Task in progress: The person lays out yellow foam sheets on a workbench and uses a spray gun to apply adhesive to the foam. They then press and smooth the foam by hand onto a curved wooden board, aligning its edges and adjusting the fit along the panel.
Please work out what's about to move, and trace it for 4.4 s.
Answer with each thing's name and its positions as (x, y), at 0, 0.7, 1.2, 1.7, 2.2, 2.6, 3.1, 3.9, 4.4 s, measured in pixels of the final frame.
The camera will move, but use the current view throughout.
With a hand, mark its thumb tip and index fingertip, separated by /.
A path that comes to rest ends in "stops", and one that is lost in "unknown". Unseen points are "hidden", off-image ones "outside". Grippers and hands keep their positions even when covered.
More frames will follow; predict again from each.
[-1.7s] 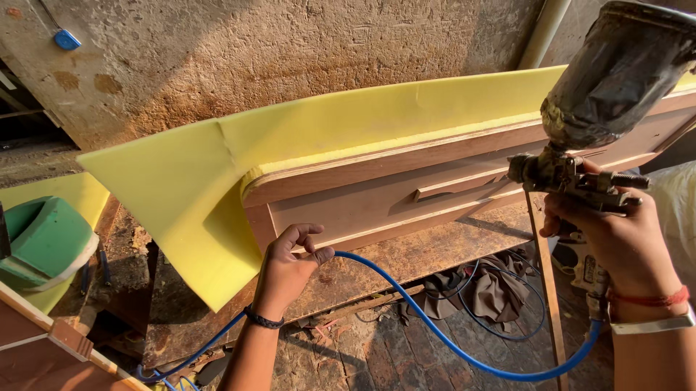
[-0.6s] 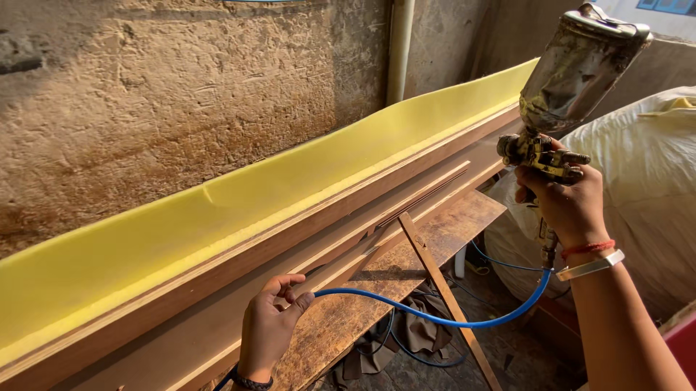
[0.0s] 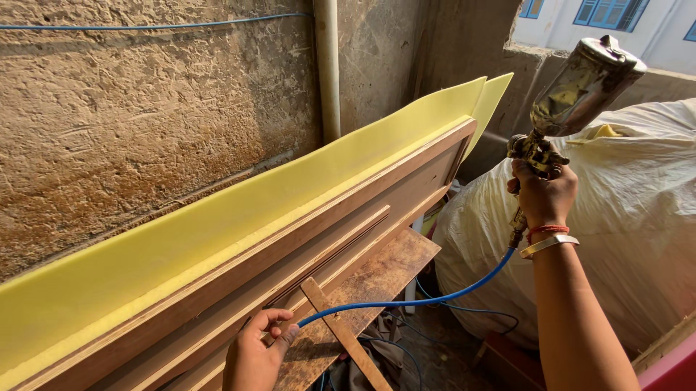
metal spray gun with cup: (557, 127) (503, 138) (181, 265) outside hidden outside outside outside outside
blue air hose: (408, 303) (401, 322) outside outside outside outside outside outside outside
left hand: (294, 328)/(288, 319) (281, 341)/(270, 329) outside outside outside outside outside outside outside
right hand: (516, 159)/(523, 147) (476, 179)/(475, 168) (210, 300)/(206, 279) outside outside outside outside outside outside

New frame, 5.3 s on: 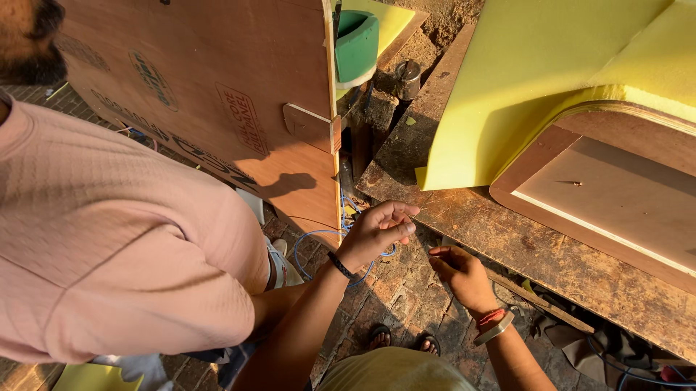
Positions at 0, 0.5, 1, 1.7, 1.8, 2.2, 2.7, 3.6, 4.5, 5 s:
long yellow foam sheet: (565, 60) (565, 60) (565, 60) (565, 60) (565, 60) outside outside outside outside outside
left hand: (412, 227)/(417, 213) (443, 245)/(452, 231) (692, 320)/(688, 310) outside outside outside outside outside outside outside
right hand: (434, 261)/(430, 253) (482, 285)/(480, 277) outside outside outside outside outside outside outside outside

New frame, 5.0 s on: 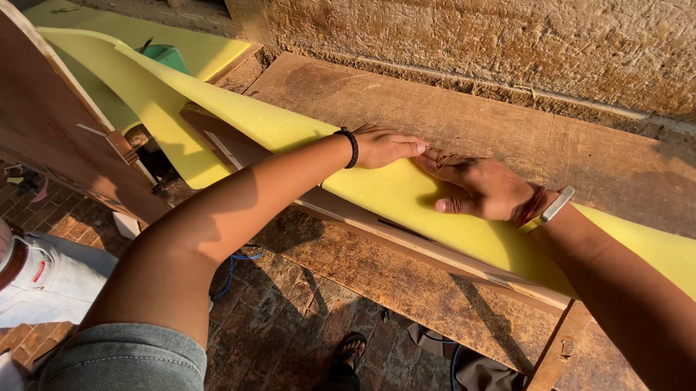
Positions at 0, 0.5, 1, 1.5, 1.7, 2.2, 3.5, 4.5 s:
long yellow foam sheet: (457, 217) (440, 212) (387, 195) (358, 188) (324, 169) (258, 138) (197, 130) (160, 123)
left hand: (423, 147)/(426, 142) (412, 144)/(406, 127) (353, 136)/(359, 138) (383, 199)/(398, 148) (337, 126)/(349, 114) (236, 64)/(258, 97) (261, 154)/(254, 120) (268, 166)/(259, 115)
right hand: (430, 208)/(428, 171) (438, 200)/(434, 151) (411, 151)/(430, 164) (423, 162)/(451, 171) (380, 141)/(395, 137) (289, 109)/(319, 116) (251, 142)/(275, 98) (285, 149)/(290, 100)

